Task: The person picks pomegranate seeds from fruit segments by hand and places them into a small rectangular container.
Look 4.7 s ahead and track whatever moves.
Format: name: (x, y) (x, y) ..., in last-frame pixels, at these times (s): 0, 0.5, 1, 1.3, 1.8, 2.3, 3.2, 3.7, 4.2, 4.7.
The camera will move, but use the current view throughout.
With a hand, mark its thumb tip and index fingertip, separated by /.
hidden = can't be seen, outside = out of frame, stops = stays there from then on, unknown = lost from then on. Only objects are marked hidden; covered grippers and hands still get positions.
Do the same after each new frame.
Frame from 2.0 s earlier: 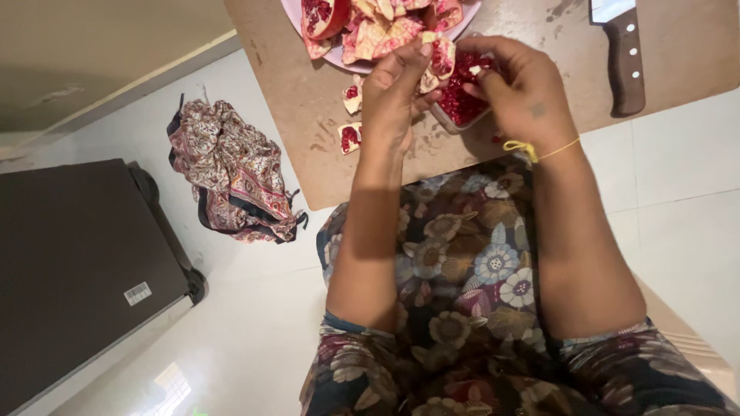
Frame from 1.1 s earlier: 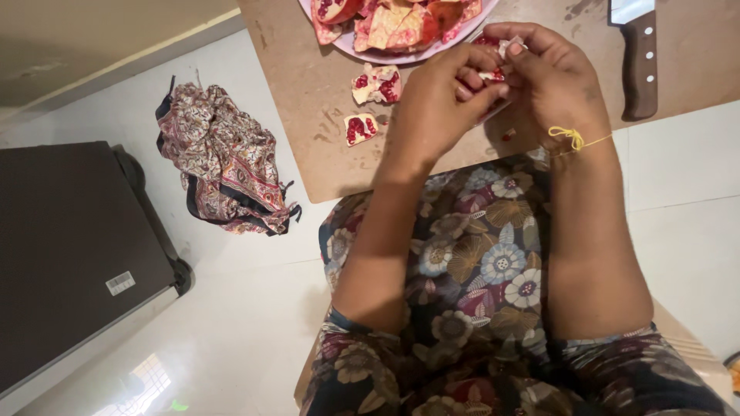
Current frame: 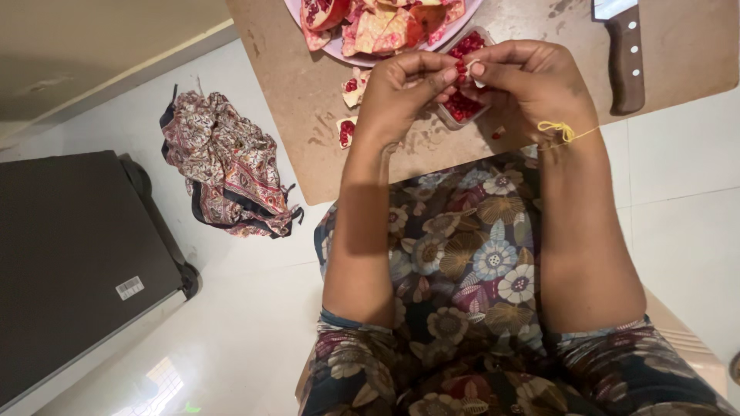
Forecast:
small pomegranate seed cluster with pith: (467, 72) (464, 63) (467, 61) (471, 59) (474, 57) (469, 56) (480, 52) hidden hidden hidden
left hand: (452, 75)/(454, 64) (452, 70)/(452, 50) (448, 63)/(452, 48) (451, 70)/(457, 47) (453, 65)/(453, 51) (454, 65)/(456, 49) (469, 67)/(461, 50) (456, 72)/(454, 56) (532, 124)/(533, 123) (500, 99)/(504, 80)
right hand: (479, 64)/(474, 61) (475, 67)/(475, 53) (474, 65)/(474, 48) (478, 61)/(477, 46) (482, 56)/(483, 38) (479, 53)/(478, 43) (483, 59)/(480, 47) (502, 36)/(497, 35) (593, 12)/(594, 14) (519, 51)/(518, 48)

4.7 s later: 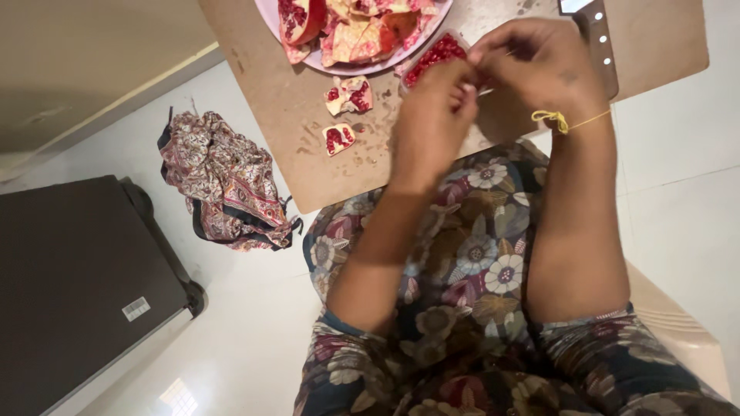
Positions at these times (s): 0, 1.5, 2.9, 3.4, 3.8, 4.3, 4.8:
large pomegranate segment: (349, 95) (349, 95) (351, 81) (422, 58) (422, 54) (422, 48) (413, 50)
left hand: (472, 97)/(474, 79) (456, 70)/(459, 57) (379, 96)/(356, 65) (442, 83)/(424, 30) (433, 73)/(424, 24) (423, 62)/(419, 27) (426, 66)/(415, 22)
right hand: (488, 50)/(486, 47) (477, 55)/(477, 43) (467, 61)/(462, 56) (463, 48)/(455, 31) (451, 72)/(443, 21) (453, 60)/(441, 16) (453, 55)/(445, 22)

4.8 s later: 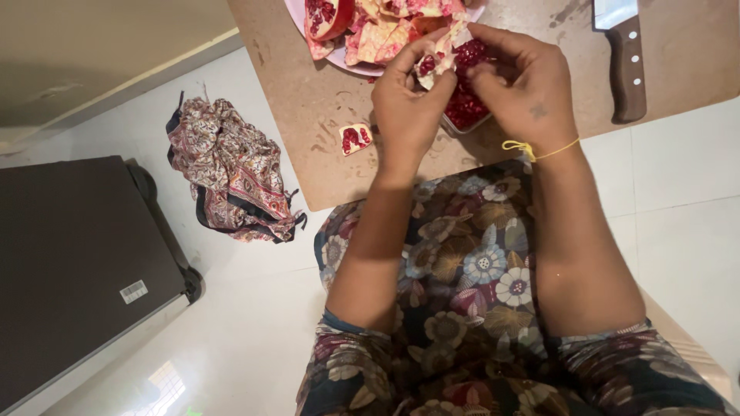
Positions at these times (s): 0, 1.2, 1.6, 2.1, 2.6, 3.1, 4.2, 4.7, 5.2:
large pomegranate segment: (445, 55) (446, 72) (451, 73) (450, 67) (451, 69) (450, 76) (449, 72) (447, 74) (461, 72)
left hand: (451, 72)/(443, 28) (442, 55)/(443, 56) (443, 60)/(447, 59) (453, 56)/(456, 53) (466, 63)/(459, 41) (461, 71)/(458, 50) (457, 68)/(459, 45) (451, 71)/(450, 51) (462, 73)/(462, 50)
right hand: (478, 62)/(472, 29) (469, 72)/(463, 35) (467, 62)/(463, 44) (472, 65)/(478, 41) (473, 67)/(468, 50) (483, 68)/(468, 57) (479, 65)/(473, 56) (480, 68)/(471, 58) (471, 79)/(475, 60)

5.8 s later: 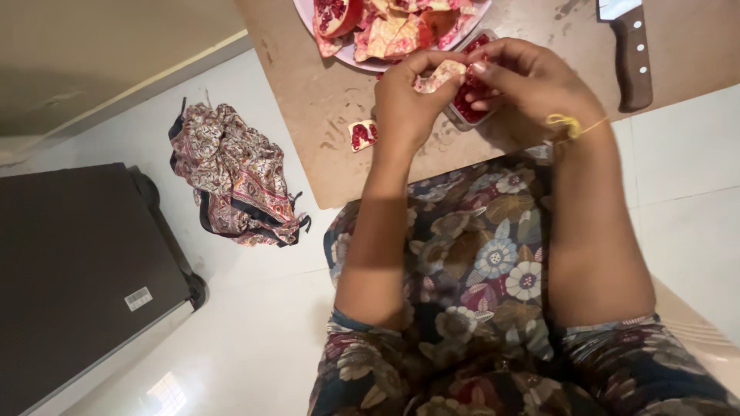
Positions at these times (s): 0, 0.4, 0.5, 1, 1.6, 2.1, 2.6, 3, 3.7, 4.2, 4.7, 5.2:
small pomegranate seed cluster with pith: hidden (485, 72) (483, 70) (477, 73) (473, 60) (467, 70) (464, 68) (470, 67) (466, 66) (470, 69) (466, 69) (461, 67)
left hand: (459, 77)/(462, 58) (451, 80)/(453, 53) (447, 82)/(451, 51) (421, 4)/outside (460, 75)/(462, 53) (458, 70)/(459, 51) (456, 79)/(457, 41) (462, 76)/(461, 46) (461, 72)/(462, 51) (459, 72)/(461, 52) (459, 73)/(460, 47) (450, 67)/(455, 49)
right hand: (482, 71)/(471, 64) (476, 87)/(473, 66) (476, 89)/(472, 64) (482, 87)/(477, 54) (481, 74)/(477, 43) (469, 72)/(468, 53) (490, 64)/(475, 52) (478, 77)/(472, 52) (481, 64)/(471, 55) (487, 57)/(480, 55) (491, 53)/(481, 53) (480, 64)/(474, 54)

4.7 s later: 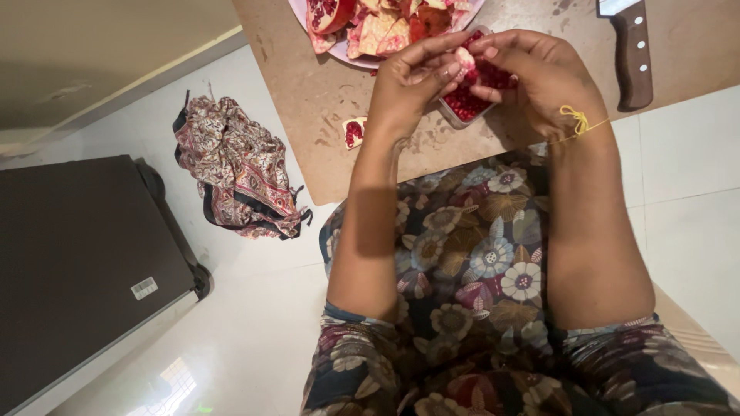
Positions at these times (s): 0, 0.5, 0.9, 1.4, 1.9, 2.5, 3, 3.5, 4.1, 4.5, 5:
left hand: (458, 68)/(461, 40) (450, 62)/(455, 42) (448, 59)/(456, 43) (446, 57)/(455, 44) (379, 24)/(376, 11) (452, 79)/(451, 72) (466, 76)/(468, 60) (450, 78)/(452, 68) (434, 80)/(447, 57) (440, 76)/(446, 60) (467, 77)/(469, 52)
right hand: (492, 47)/(482, 47) (481, 59)/(474, 48) (476, 61)/(473, 50) (480, 64)/(480, 53) (521, 56)/(489, 36) (482, 89)/(489, 77) (494, 66)/(486, 70) outside/(514, 1) (473, 88)/(462, 68) (494, 62)/(492, 59) (496, 64)/(498, 57)

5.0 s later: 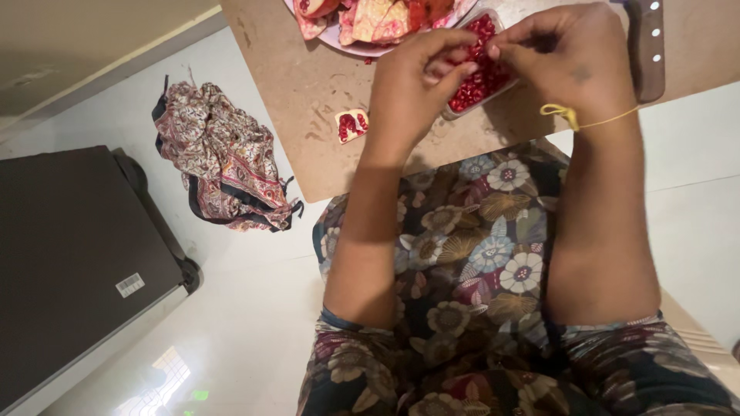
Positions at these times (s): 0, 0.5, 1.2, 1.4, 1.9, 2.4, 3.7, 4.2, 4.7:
left hand: (469, 63)/(472, 36) (419, 4)/outside (414, 28)/(416, 12) (466, 73)/(464, 67) (471, 78)/(463, 59) (470, 71)/(466, 64) (395, 9)/(384, 3) (430, 28)/(422, 15) (410, 21)/(397, 1)
right hand: (499, 49)/(501, 42) (476, 73)/(479, 41) (509, 47)/(506, 37) (515, 33)/(515, 29) outside (532, 2)/(532, 0) (494, 81)/(493, 60) (518, 49)/(522, 46) (496, 79)/(501, 67)

